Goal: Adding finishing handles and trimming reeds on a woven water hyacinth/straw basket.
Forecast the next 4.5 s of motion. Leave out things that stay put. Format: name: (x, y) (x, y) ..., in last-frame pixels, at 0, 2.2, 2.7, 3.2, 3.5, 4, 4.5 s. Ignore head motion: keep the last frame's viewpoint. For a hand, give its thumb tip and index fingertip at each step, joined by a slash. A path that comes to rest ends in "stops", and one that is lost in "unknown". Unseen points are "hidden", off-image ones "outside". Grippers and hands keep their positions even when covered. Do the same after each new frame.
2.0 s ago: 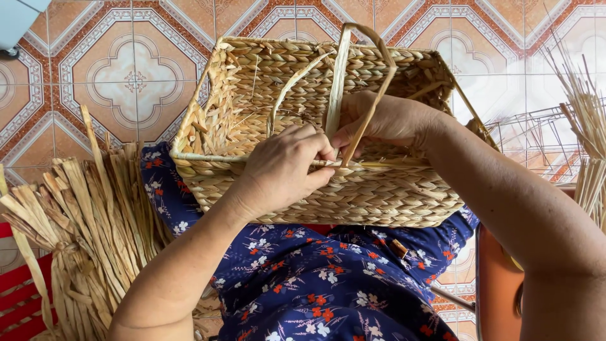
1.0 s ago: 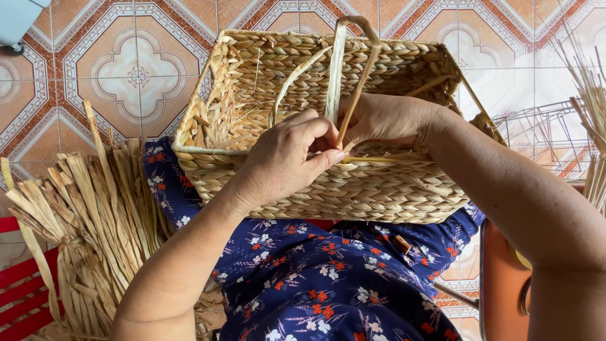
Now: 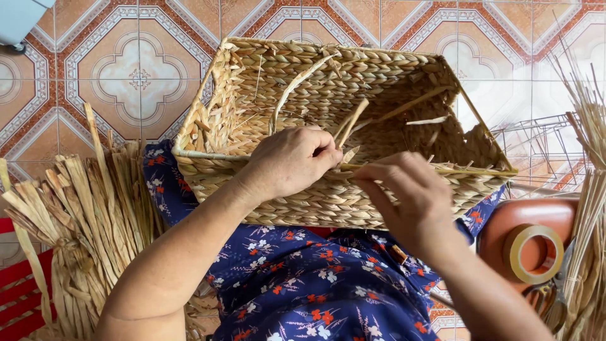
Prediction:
long dried hyacinth strand: (354, 116) (400, 66) (431, 74) (378, 73) (381, 87) (381, 77) (382, 86)
left hand: (341, 156)/(327, 160) (348, 163)/(334, 164) (333, 171)/(325, 162) (333, 175)/(321, 151) (323, 176)/(330, 151) (326, 172)/(317, 153) (336, 178)/(336, 157)
right hand: (361, 180)/(364, 170) outside/(580, 29) outside/(432, 7) (329, 105)/(326, 123) (326, 116)/(321, 132) (327, 128)/(324, 135) (329, 155)/(327, 154)

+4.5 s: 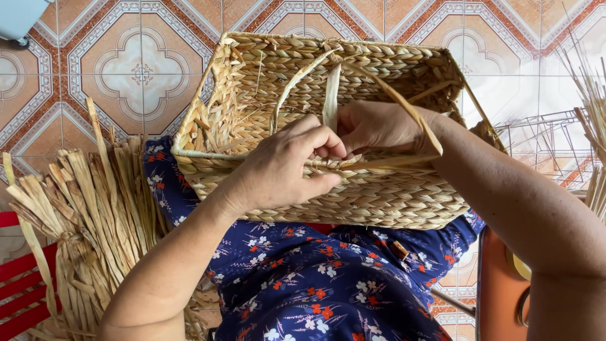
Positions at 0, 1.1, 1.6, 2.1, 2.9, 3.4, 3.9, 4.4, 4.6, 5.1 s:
woven water hyacinth basket: (333, 130) (333, 135) (333, 134) (332, 135) (333, 139) (327, 125) (329, 116) (330, 121) (331, 114) (334, 115)
long dried hyacinth strand: (383, 85) (352, 123) (392, 255) (457, 232) (414, 83) (401, 64) (417, 35) (410, 41) (399, 37) (397, 43)
left hand: (337, 179)/(336, 157) (337, 152)/(324, 158) (338, 151)/(325, 157) (332, 162)/(328, 158) (346, 169)/(341, 166) (340, 158)/(323, 170) (342, 158)/(332, 163) (344, 172)/(332, 161) (344, 168)/(331, 144) (343, 161)/(336, 154)
right hand: (330, 155)/(329, 154) (328, 177)/(336, 169) (375, 253)/(376, 225) (542, 265)/(495, 242) outside (440, 12)/(432, 1) (386, 88)/(376, 98) (358, 114)/(355, 112) (353, 119)/(350, 115) (348, 157)/(340, 145)

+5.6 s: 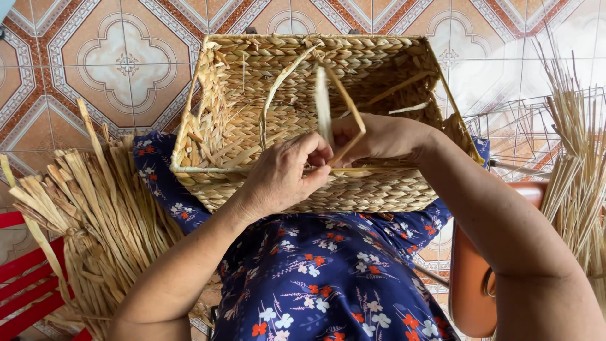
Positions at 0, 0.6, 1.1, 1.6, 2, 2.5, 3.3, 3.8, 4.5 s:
woven water hyacinth basket: (320, 125) (320, 129) (321, 130) (320, 130) (321, 131) (315, 139) (316, 138) (318, 129) (319, 128)
long dried hyacinth strand: (329, 74) (345, 140) (388, 264) (452, 234) (378, 77) (374, 16) (391, 24) (414, 71) (434, 117)
left hand: (327, 166)/(321, 158) (332, 162)/(325, 165) (333, 165)/(322, 165) (330, 175)/(326, 167) (338, 174)/(331, 167) (338, 156)/(334, 154) (336, 167)/(335, 162) (345, 173)/(333, 166) (342, 179)/(329, 157)
right hand: (333, 167)/(330, 158) (339, 189)/(341, 174) (351, 221)/(336, 206) (453, 255)/(408, 236) (409, 20)/(411, 5) outside (376, 14)/(374, 18) (356, 123)/(358, 129) (352, 166)/(345, 160)

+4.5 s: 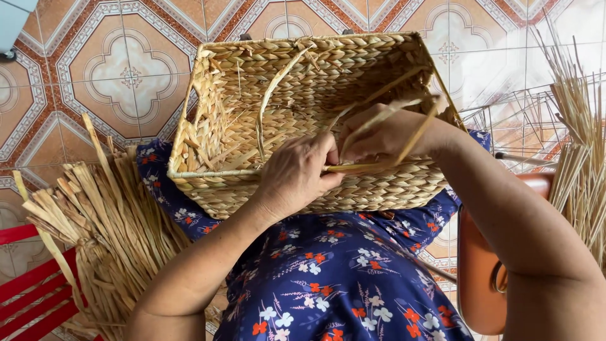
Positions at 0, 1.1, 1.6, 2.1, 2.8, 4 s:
long dried hyacinth strand: (428, 106) (358, 80) (329, 126) (366, 242) (365, 242) (365, 34)
left hand: (340, 174)/(327, 153) (331, 161)/(327, 159) (329, 155)/(325, 159) (328, 157)/(324, 160) (336, 157)/(328, 162) (338, 161)/(327, 161)
right hand: (349, 160)/(342, 155) (354, 162)/(353, 164) (357, 185)/(357, 177) (354, 197)/(337, 184) (374, 263)/(369, 254) (364, 88)/(357, 95)

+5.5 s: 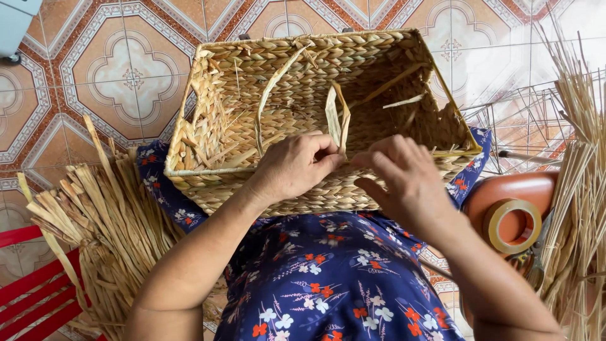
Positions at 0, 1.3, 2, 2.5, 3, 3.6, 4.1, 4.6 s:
long dried hyacinth strand: (338, 109) (377, 53) (377, 46) (366, 68) (366, 76) (352, 118) (407, 246) (493, 205)
left hand: (343, 159)/(330, 160) (342, 166)/(334, 159) (346, 152)/(335, 150) (343, 169)/(331, 150) (346, 160)/(332, 156) (346, 159)/(334, 163) (345, 159)/(332, 163) (346, 169)/(342, 164)
right hand: (358, 177)/(358, 159) outside/(401, 0) (363, 82)/(355, 91) (348, 129)/(343, 133) (350, 158)/(337, 144) (345, 179)/(354, 169) (415, 247)/(405, 234) (458, 208)/(439, 198)

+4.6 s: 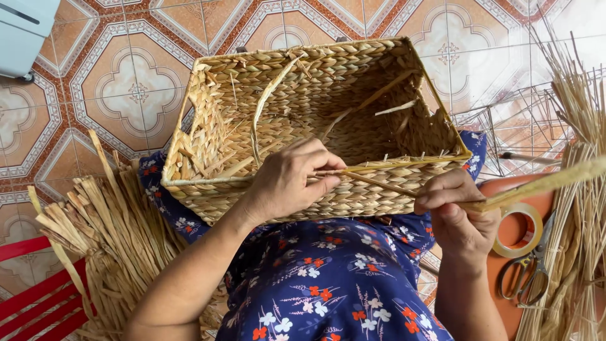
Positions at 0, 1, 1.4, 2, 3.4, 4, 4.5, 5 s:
woven water hyacinth basket: (311, 130) (305, 131) (302, 130) (303, 129) (302, 131) (303, 131) (299, 140) (300, 134)
long dried hyacinth strand: (483, 205) (405, 65) (376, 74) (359, 97) (416, 213) (405, 229) (368, 43) (385, 40)
left hand: (339, 174)/(335, 169) (352, 167)/(340, 160) (347, 172)/(332, 159) (346, 172)/(334, 152) (335, 159)/(330, 157) (345, 159)/(336, 162) (350, 162)/(337, 163) (346, 155)/(335, 155)
right hand: (449, 209)/(430, 199) (398, 66)/(383, 78) (363, 109)/(358, 117) (347, 162)/(344, 155) (390, 211)/(378, 206) (362, 228)/(369, 209) outside outside

